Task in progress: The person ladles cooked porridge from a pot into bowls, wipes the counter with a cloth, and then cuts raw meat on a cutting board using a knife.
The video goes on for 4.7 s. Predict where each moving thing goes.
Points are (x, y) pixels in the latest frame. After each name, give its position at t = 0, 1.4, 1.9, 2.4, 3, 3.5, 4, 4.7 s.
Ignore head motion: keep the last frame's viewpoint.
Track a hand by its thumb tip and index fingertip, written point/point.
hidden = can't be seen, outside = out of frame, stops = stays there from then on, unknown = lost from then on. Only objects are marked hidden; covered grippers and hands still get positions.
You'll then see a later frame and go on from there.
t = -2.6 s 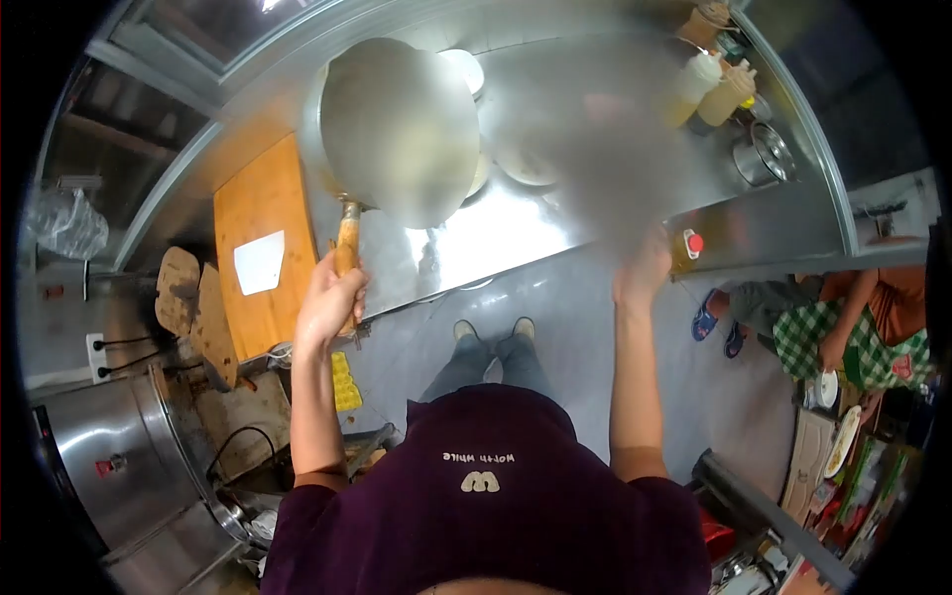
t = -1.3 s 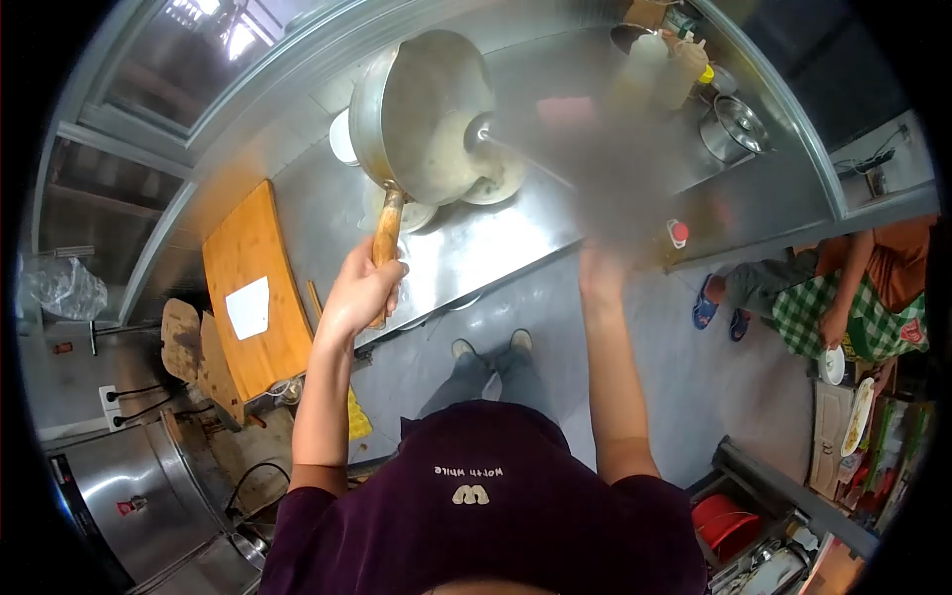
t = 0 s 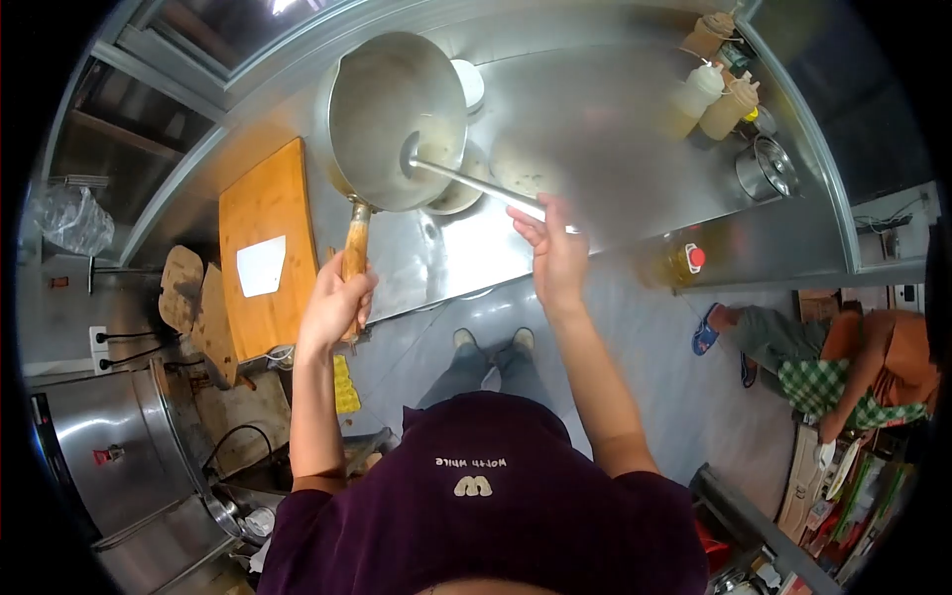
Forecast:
metal pot with wooden handle: (393, 123) (414, 123) (411, 126) (409, 123) (333, 179) (205, 472) outside outside
long steel ladle: (473, 181) (496, 180) (486, 183) (483, 166) (379, 197) (239, 492) outside outside
left hand: (373, 276)/(369, 267) (392, 282)/(381, 274) (392, 282)/(381, 270) (389, 281)/(379, 271) (349, 315)/(356, 309) (292, 531)/(292, 521) outside outside
right hand: (558, 205)/(543, 196) (576, 215)/(563, 207) (551, 198)/(536, 191) (548, 178)/(533, 170) (400, 258)/(392, 219) (402, 335)/(398, 320) (286, 537)/(285, 534) (318, 537)/(316, 529)

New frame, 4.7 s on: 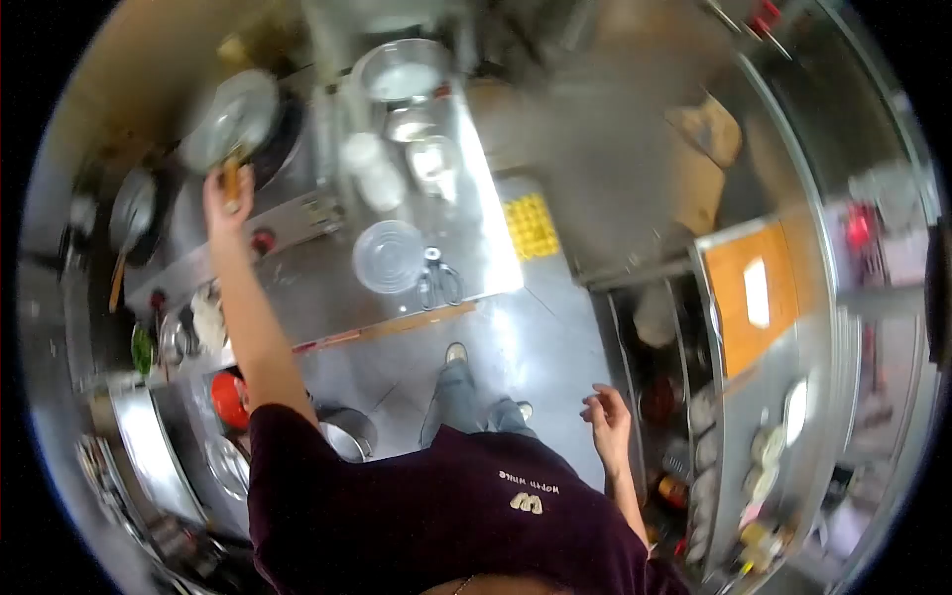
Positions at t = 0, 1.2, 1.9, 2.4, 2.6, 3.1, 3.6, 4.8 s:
clear plastic porridge bowl: (769, 443) (769, 443) (771, 473) (741, 536) stops
pink cloth: (751, 513) (751, 513) (751, 513) (751, 513) (751, 513) (757, 512) (766, 495) (795, 480)
left hand: (218, 169)/(239, 164) (786, 423)/(782, 415) (786, 455)/(784, 454) (754, 521)/(751, 521) (750, 521)/(745, 520) (770, 507)/(774, 500) (772, 498)/(774, 493) (781, 479)/(780, 478)
right hand: (593, 401)/(592, 389) (761, 468)/(758, 466) (761, 490)/(757, 493) (733, 552)/(731, 552) (732, 554)/(729, 556) (736, 552)/(734, 550) (740, 555)/(738, 553) (763, 504)/(764, 497)

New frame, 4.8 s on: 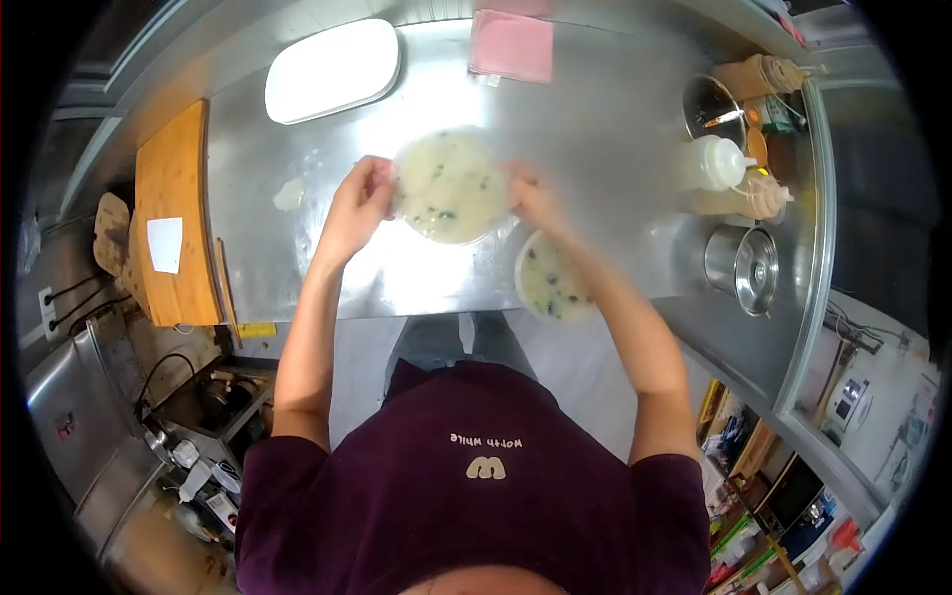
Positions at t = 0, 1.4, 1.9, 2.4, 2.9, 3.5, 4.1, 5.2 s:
clear plastic porridge bowl: (452, 186) hidden hidden (576, 157) stops
pink cloth: (512, 46) (459, 90) (390, 174) (280, 186) (298, 205) (307, 158) (308, 270) (273, 281)
left hand: (393, 177)/(397, 174) (474, 85)/(465, 86) (394, 191)/(396, 170) (264, 180)/(275, 160) (295, 217)/(304, 199) (299, 149)/(317, 144) (293, 265)/(311, 257) (272, 273)/(279, 252)
right hand: (513, 185)/(506, 169) (663, 309)/(670, 285) (628, 362)/(632, 333) (484, 383)/(486, 355) (428, 376)/(432, 353) (452, 392)/(456, 370) (448, 396)/(449, 375) (436, 393)/(434, 371)

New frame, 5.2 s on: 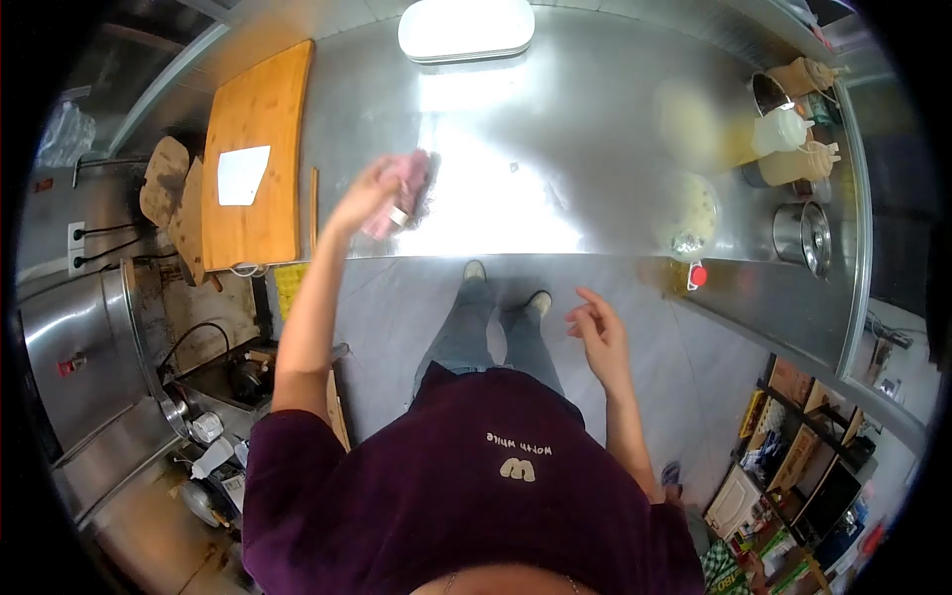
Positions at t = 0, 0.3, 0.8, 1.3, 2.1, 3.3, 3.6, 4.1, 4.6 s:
pink cloth: (399, 192) (370, 109) (430, 160) (452, 247) (538, 193) (624, 198) (615, 260) (388, 230) (360, 228)
left hand: (400, 182)/(409, 166) (358, 96)/(363, 81) (428, 176)/(423, 154) (434, 260)/(445, 237) (527, 191)/(538, 183) (624, 196)/(628, 188) (611, 255)/(616, 249) (377, 231)/(388, 216) (640, 174)/(642, 177)
right hand: (579, 314)/(577, 291) (583, 315)/(581, 294) (572, 315)/(567, 296) (587, 330)/(586, 308) (601, 368)/(604, 349) (646, 396)/(652, 378) (645, 380)/(649, 362) (616, 331)/(616, 313) (719, 251)/(720, 238)

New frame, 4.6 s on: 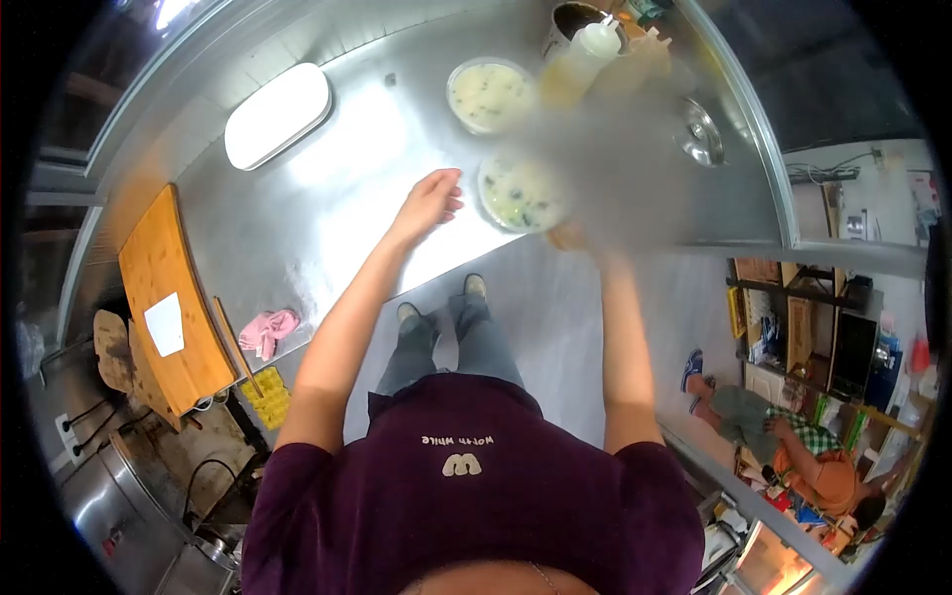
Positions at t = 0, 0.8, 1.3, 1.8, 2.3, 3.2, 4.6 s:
clear plastic porridge bowl: (524, 189) (435, 163) (354, 151) (342, 160) (329, 170) (371, 170) (378, 156)
pink cloth: (268, 332) (268, 332) (268, 332) (272, 325) (320, 267) hidden (441, 30)
left hand: (453, 176)/(462, 176) (385, 164)/(392, 168) (315, 173)/(326, 170) (259, 340)/(247, 323) (307, 281)/(280, 259) (330, 188)/(335, 193) (384, 168)/(393, 165)
right hand: (579, 200)/(577, 186) (492, 170)/(487, 153) (425, 159)/(421, 148) (385, 260)/(373, 252) (289, 265)/(293, 253) (371, 112)/(345, 125) (465, 28)/(434, 31)

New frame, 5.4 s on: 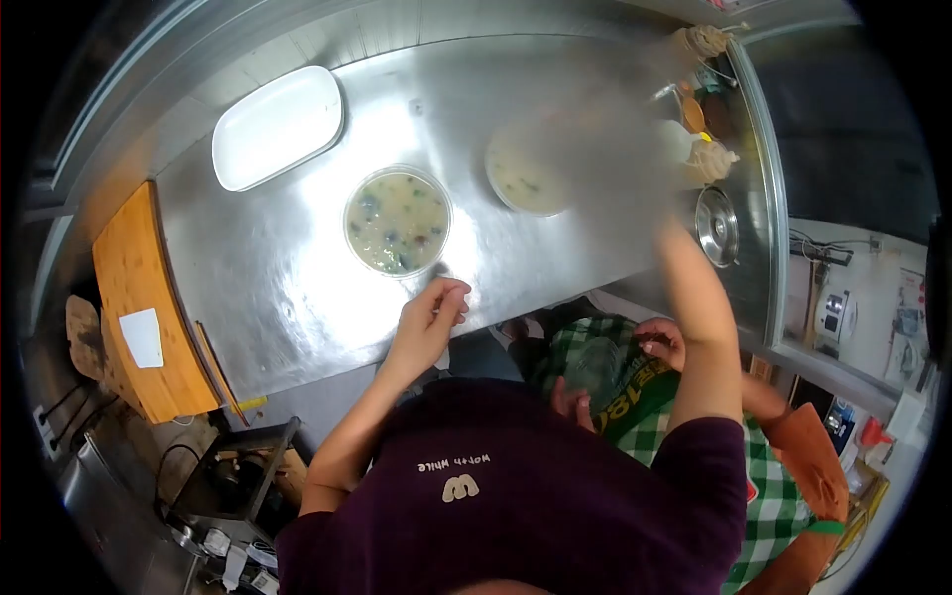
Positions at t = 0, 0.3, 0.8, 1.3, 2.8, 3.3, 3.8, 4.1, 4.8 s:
squeeze bottle of amber liquid with white cap: hidden hidden hidden hidden hidden hidden (671, 548) (660, 559) outside
left hand: (457, 293)/(467, 295) (438, 311)/(450, 313) (495, 268)/(498, 252) (466, 281)/(483, 276) outside/(558, 593) (621, 529)/(615, 524) (622, 516)/(615, 511) (612, 532)/(607, 527) outside
right hand: (569, 135)/(557, 123) (589, 177)/(586, 160) (546, 266)/(551, 243) (503, 313)/(477, 293) outside (642, 577)/(638, 573) (674, 540)/(668, 548) (695, 532)/(693, 539) outside

